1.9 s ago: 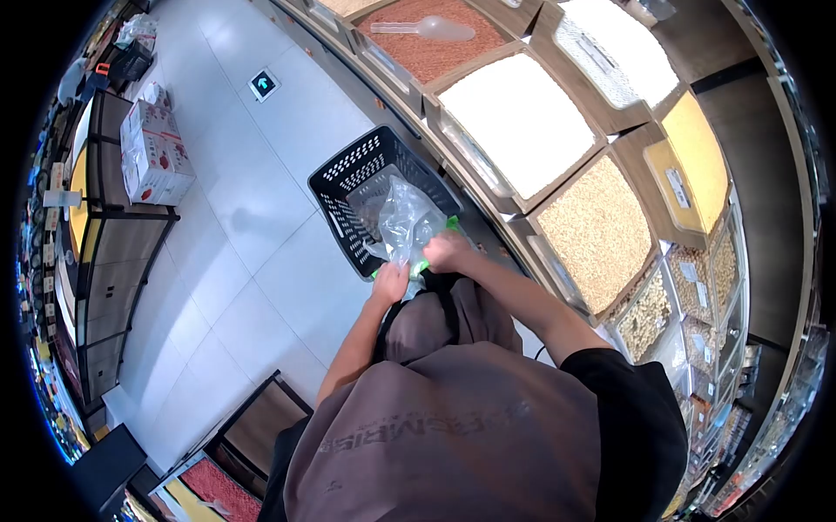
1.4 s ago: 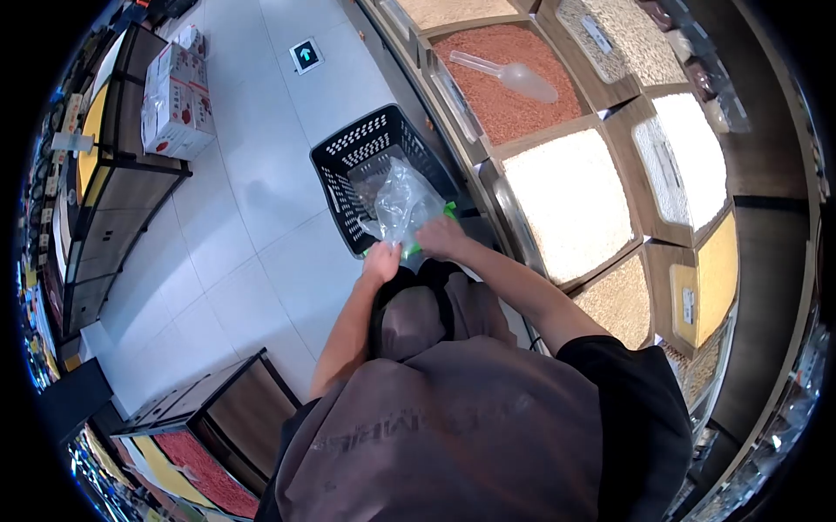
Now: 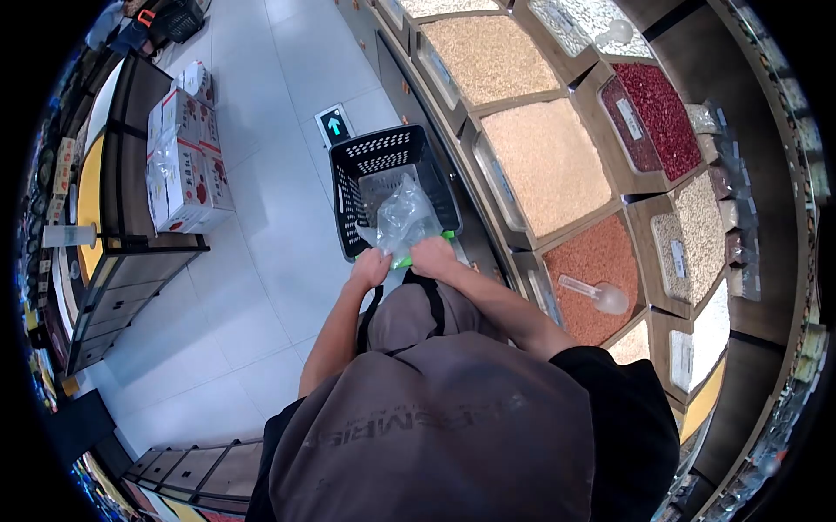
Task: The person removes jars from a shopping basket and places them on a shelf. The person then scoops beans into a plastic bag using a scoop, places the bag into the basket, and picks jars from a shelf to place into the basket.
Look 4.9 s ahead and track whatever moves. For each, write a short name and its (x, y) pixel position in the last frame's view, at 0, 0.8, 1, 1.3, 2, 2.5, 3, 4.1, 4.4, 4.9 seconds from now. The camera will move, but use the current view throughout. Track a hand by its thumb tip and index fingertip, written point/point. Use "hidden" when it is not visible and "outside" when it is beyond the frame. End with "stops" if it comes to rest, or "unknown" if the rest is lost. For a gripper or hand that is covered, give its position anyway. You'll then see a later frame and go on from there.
black shopping basket with green handle: (392, 193) (339, 84) (326, 68) (320, 53) (341, 40) (372, 42) outside stops
clear plastic bag: (402, 214) (364, 111) (349, 94) (344, 76) (354, 57) (372, 40) outside (522, 29) (525, 14) outside
left hand: (391, 255)/(382, 263) (361, 136)/(357, 153) (349, 115)/(346, 132) (344, 88)/(347, 106) (377, 61)/(383, 76) (402, 37)/(411, 53) (438, 9)/(438, 9) (495, 24)/(500, 24) outside/(511, 1) outside
right hand: (418, 264)/(423, 260) (385, 138)/(390, 132) (372, 109)/(379, 94) (348, 102)/(373, 76) (372, 78)/(388, 72) (399, 58)/(408, 70) (460, 16)/(472, 23) (568, 47)/(554, 48) (564, 49)/(549, 50) (562, 28)/(553, 35)

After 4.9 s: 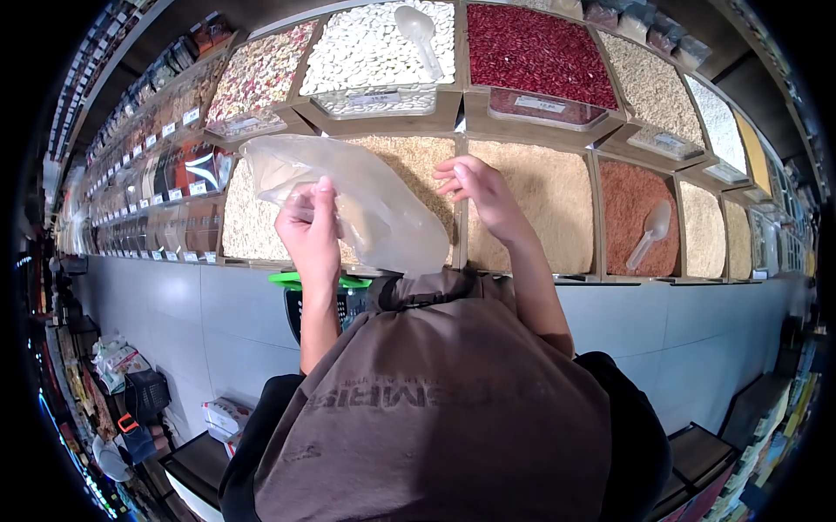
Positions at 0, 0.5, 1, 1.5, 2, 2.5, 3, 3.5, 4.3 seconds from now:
clear plastic bag: (359, 202) (379, 184) (300, 179) (315, 184) (341, 188) (377, 182) (376, 196) (385, 195) (398, 192)
clear plastic scoop: (418, 31) (418, 31) (417, 29) (418, 29) (444, 12) (523, 26) (495, 36) (505, 43) (605, 64)
left hand: (330, 183)/(338, 197) (337, 193)/(337, 209) (259, 198)/(266, 206) (279, 196)/(287, 207) (299, 193)/(305, 206) (333, 185)/(337, 196) (339, 205)/(342, 214) (346, 202)/(349, 214) (360, 195)/(362, 207)
right hand: (454, 170)/(445, 173) (442, 154)/(443, 161) (418, 67)/(428, 62) (434, 67)/(439, 52) (471, 37)/(475, 36) (563, 61)/(566, 50) (526, 62)/(528, 47) (540, 73)/(542, 59) (657, 95)/(648, 102)

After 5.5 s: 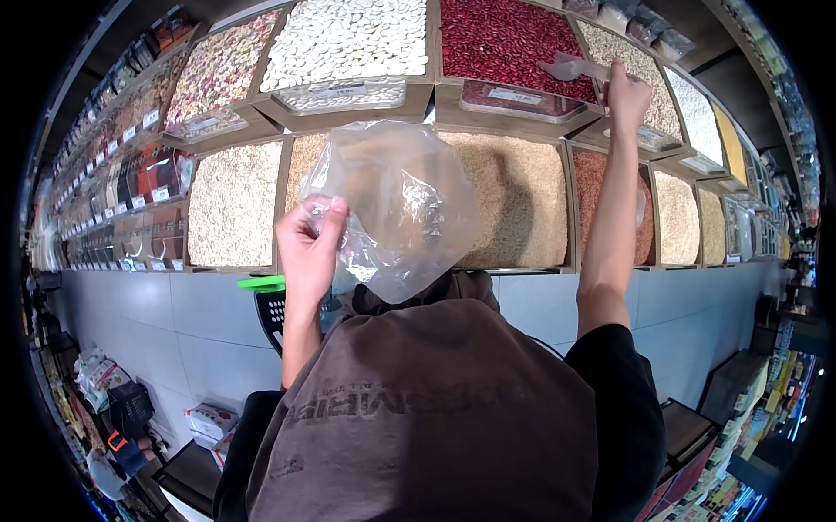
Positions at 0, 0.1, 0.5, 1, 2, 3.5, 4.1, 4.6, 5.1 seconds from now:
clear plastic bag: (393, 207) (396, 208) (393, 207) (385, 214) (386, 216) (381, 215) (383, 219) (370, 217) (362, 217)
clear plastic scoop: (570, 67) (567, 66) (563, 65) (562, 69) (553, 55) (489, 125) (416, 197) (395, 205) (383, 212)
left hand: (341, 202)/(345, 215) (345, 203)/(349, 215) (342, 200)/(346, 215) (334, 206)/(339, 221) (339, 210)/(342, 223) (341, 205)/(348, 218) (335, 207)/(341, 213) (319, 211)/(328, 224) (312, 217)/(319, 232)
right hand: (613, 59)/(607, 87) (611, 60)/(603, 83) (595, 67)/(585, 82) (595, 79)/(586, 86) (604, 97)/(593, 101) (605, 117)/(585, 135) (528, 137)/(526, 173) (490, 142)/(495, 172) (455, 151)/(477, 177)

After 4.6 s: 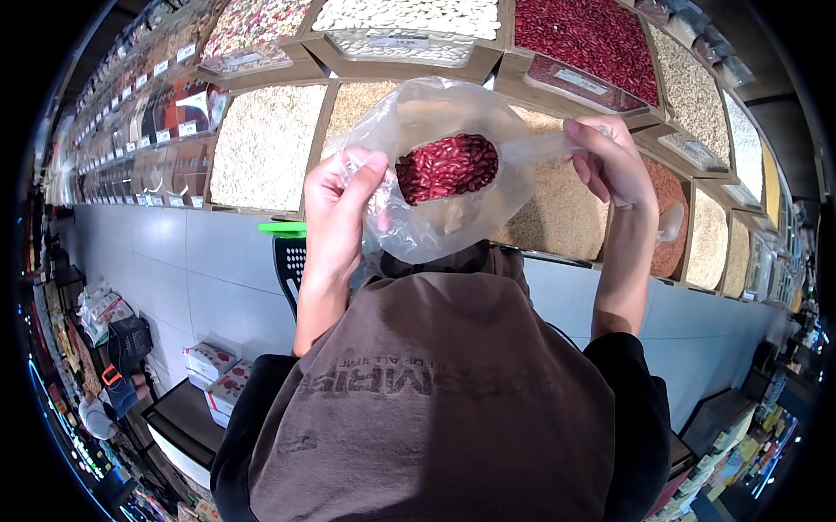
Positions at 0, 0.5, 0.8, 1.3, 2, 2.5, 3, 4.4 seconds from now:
clear plastic bag: (435, 174) (428, 170) (423, 169) (400, 165) (408, 152) stops
clear plastic scoop: (457, 166) (447, 171) (441, 166) (481, 125) (643, 68) (620, 58) (616, 59) (594, 47)
left hand: (377, 157)/(385, 173) (369, 162)/(375, 180) (366, 161)/(375, 178) (345, 151)/(355, 168) (345, 141)/(356, 160) (351, 145)/(360, 161) (349, 150)/(359, 168) (354, 148)/(364, 162)
right hand: (571, 121)/(568, 154) (539, 122)/(552, 154) (513, 125)/(533, 154) (599, 94)/(603, 136) (696, 77)/(690, 100) (652, 70)/(637, 81) (655, 87)/(640, 88) (677, 109)/(657, 111)

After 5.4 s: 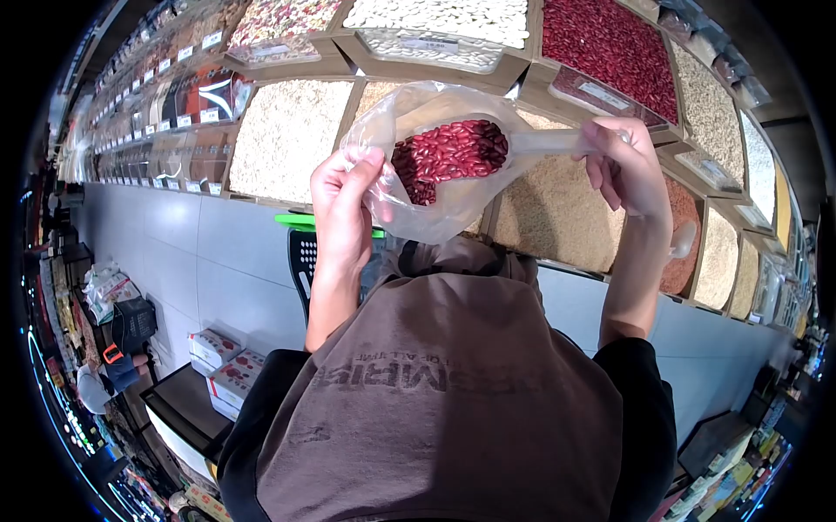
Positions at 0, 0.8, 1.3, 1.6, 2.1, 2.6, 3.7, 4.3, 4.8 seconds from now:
clear plastic bag: (431, 163) (432, 171) (430, 181) (415, 179) (396, 176) (396, 176) (396, 176) (426, 170) (430, 171)
clear plastic scoop: (464, 149) (447, 165) (430, 150) (553, 142) (614, 194) (635, 210) (632, 54) (634, 65) (649, 75)
left hand: (371, 150)/(383, 165) (367, 164)/(374, 181) (344, 164)/(347, 168) (319, 147)/(335, 168) outside (568, 5)/outside (313, 158)/(302, 131) (375, 145)/(371, 156) (369, 139)/(380, 143)
right hand: (592, 122)/(580, 155) (548, 140)/(562, 171) (516, 150)/(542, 187) (709, 181)/(675, 213) (693, 225)/(674, 238) (698, 232)/(681, 246) (660, 68)/(645, 78) (685, 109)/(666, 113) (697, 127)/(678, 127)

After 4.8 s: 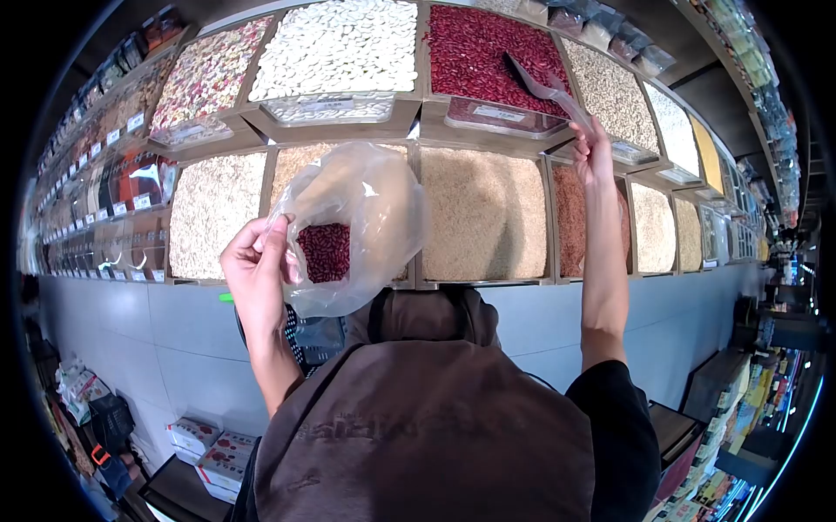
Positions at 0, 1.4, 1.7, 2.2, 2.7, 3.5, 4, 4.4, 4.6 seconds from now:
clear plastic bag: (347, 228) (342, 235) (334, 239) (325, 244) stops
clear plastic scoop: (538, 82) (341, 247) (340, 248) (501, 73) (534, 84) (519, 70) (532, 65) (437, 114) (367, 191)
left hand: (279, 219)/(290, 221) (246, 226)/(268, 213) (237, 237)/(257, 220) (225, 237)/(244, 223) (225, 239)/(245, 224) (225, 243)/(244, 226) (232, 239)/(249, 222) (226, 237)/(245, 216) (224, 242)/(243, 220)
right hand: (594, 117)/(576, 123) (434, 203)/(440, 224) (409, 235)/(430, 234) (612, 86)/(597, 115) (588, 84)/(580, 104) (577, 99)/(559, 105) (600, 116)/(571, 119) (569, 118)/(537, 144) (513, 132)/(492, 169)

